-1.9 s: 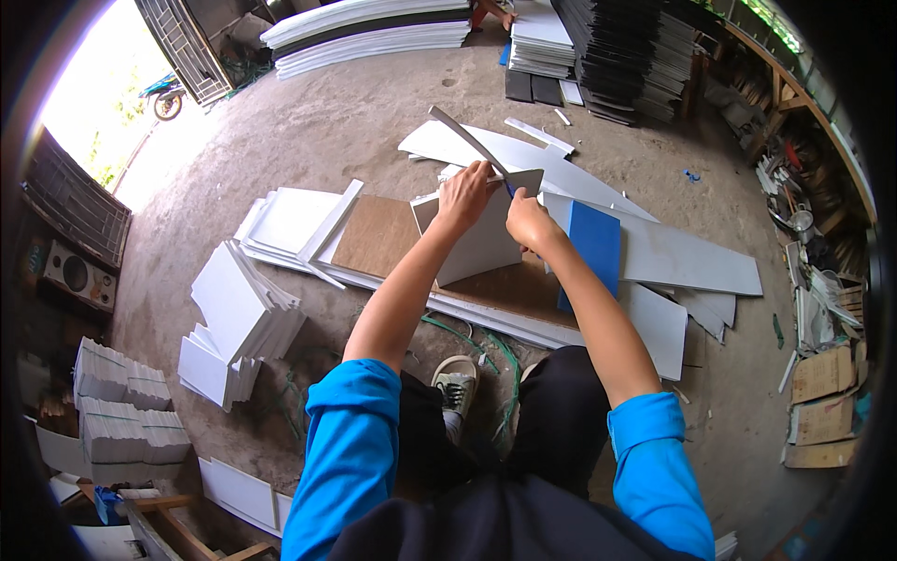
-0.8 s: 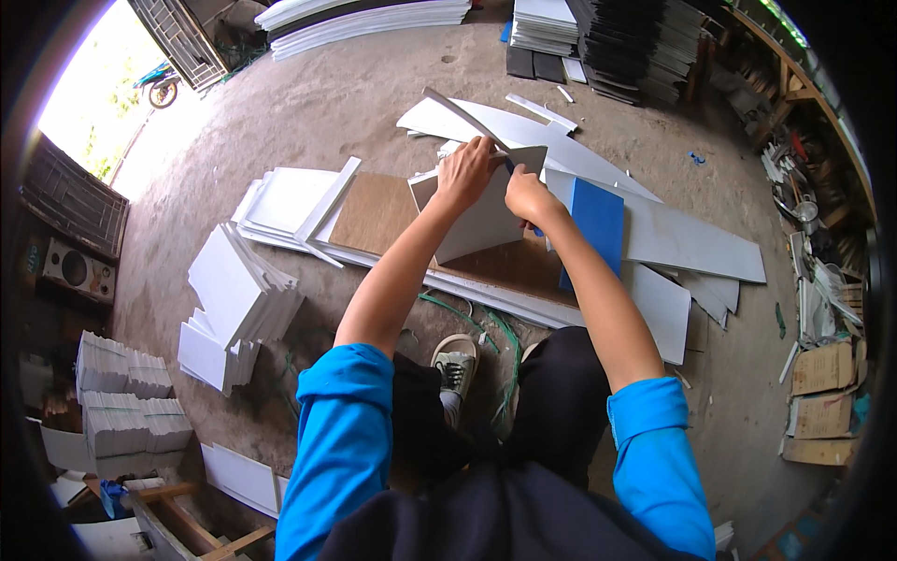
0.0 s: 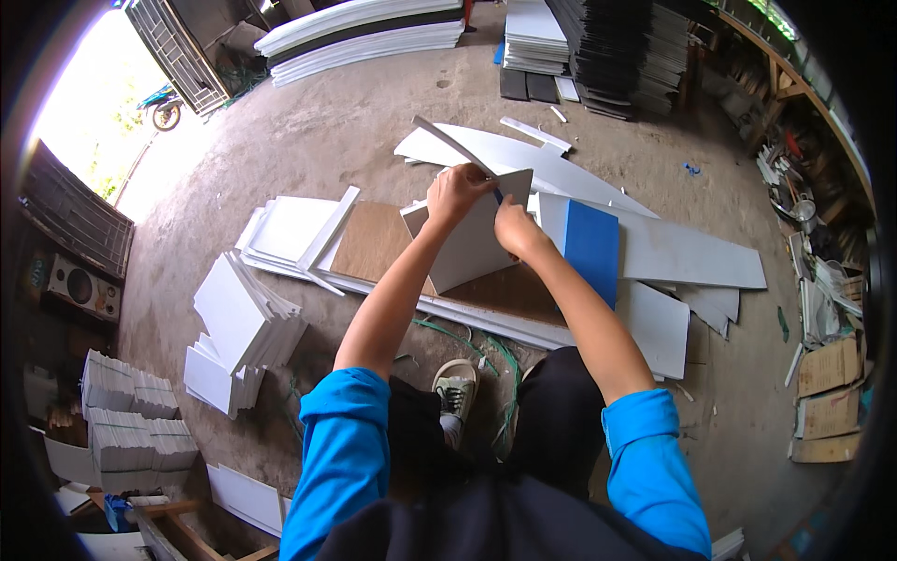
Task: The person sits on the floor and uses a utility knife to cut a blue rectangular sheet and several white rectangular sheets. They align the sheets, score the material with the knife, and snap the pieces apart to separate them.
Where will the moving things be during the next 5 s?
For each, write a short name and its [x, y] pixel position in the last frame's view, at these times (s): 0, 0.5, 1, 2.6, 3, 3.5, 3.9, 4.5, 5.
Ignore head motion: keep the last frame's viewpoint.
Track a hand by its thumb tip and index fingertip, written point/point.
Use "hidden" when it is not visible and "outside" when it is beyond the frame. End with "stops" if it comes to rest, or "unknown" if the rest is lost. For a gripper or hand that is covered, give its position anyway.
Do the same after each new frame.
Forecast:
blue utility knife: [499, 198] [501, 199] [503, 195] [523, 231] [536, 241] [534, 240] [526, 245] [527, 255] [527, 266]

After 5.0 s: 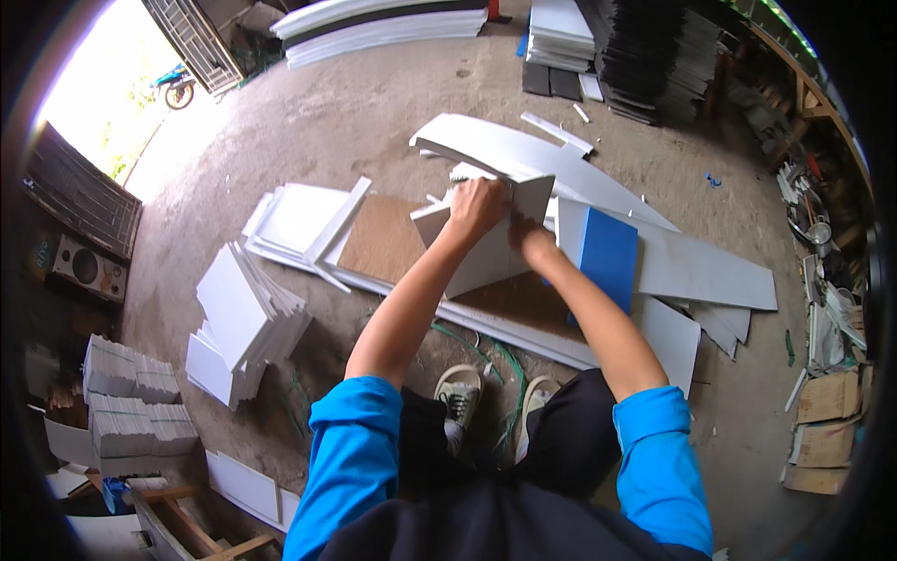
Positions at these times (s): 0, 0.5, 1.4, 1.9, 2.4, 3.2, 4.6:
white rectangular foam board: [476, 250] [470, 248] [466, 240] [464, 236] [463, 236] [446, 270] [442, 266]
blue utility knife: [539, 277] [538, 287] [523, 242] [511, 278] [509, 284] [515, 302] [515, 312]
white L-shaped foam offcut: hidden hidden [526, 205] [527, 209] [516, 206] [493, 224] [487, 242]
left hand: [510, 205]/[493, 199] [506, 207]/[487, 200] [506, 191]/[498, 186] [509, 194]/[504, 188] [506, 193]/[486, 192] [453, 216]/[430, 198] [496, 315]/[482, 274]
right hand: [513, 223]/[516, 215] [513, 254]/[514, 253] [527, 252]/[534, 254] [512, 281]/[517, 280] [508, 288]/[513, 287] [514, 310]/[521, 307] [515, 318]/[522, 316]

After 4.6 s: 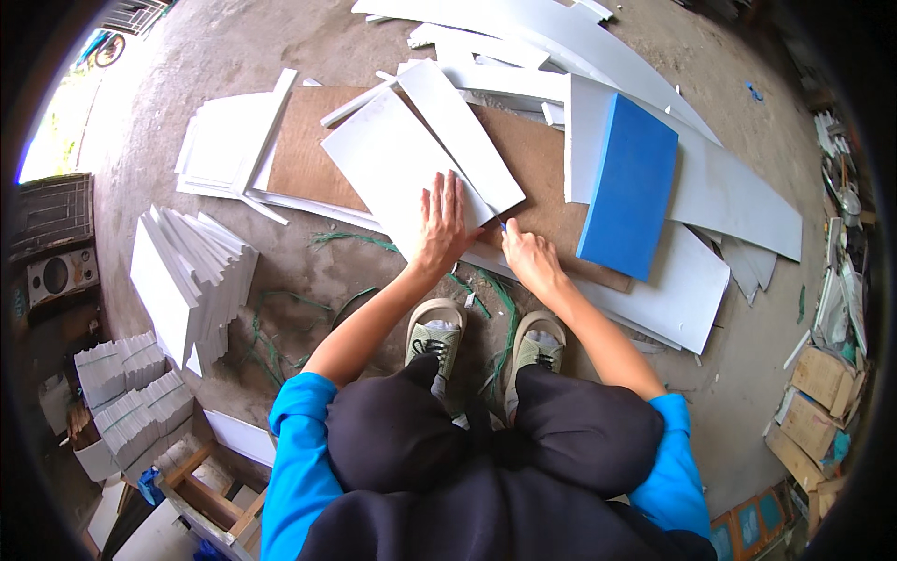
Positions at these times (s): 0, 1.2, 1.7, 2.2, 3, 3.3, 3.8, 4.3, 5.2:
white rectangular foam board: [399, 171] [393, 169] [367, 160] [376, 119] [375, 108] [375, 106] [390, 97] [405, 98] [297, 189]
blue utility knife: [505, 229] [526, 214] [486, 171] [469, 99] [424, 57] [426, 52] [419, 35] [458, 85] [512, 200]
white L-shaped foam offcut: [461, 133] [461, 133] [449, 89] [448, 58] [426, 25] [421, 21] [438, 14] [469, 34] [469, 34]
left hand: [479, 231]/[457, 179] [470, 227]/[459, 177] [428, 152]/[428, 118] [408, 86]/[411, 54] [376, 58]/[370, 27] [377, 57]/[367, 36] [401, 57]/[377, 46] [434, 69]/[416, 52] [265, 170]/[230, 152]
right hand: [505, 237]/[515, 234] [528, 227]/[539, 227] [489, 189]/[502, 185] [472, 118]/[488, 115] [432, 72]/[446, 66] [429, 69]/[447, 64] [424, 46]/[442, 45] [467, 95]/[468, 90] [497, 157]/[505, 136]

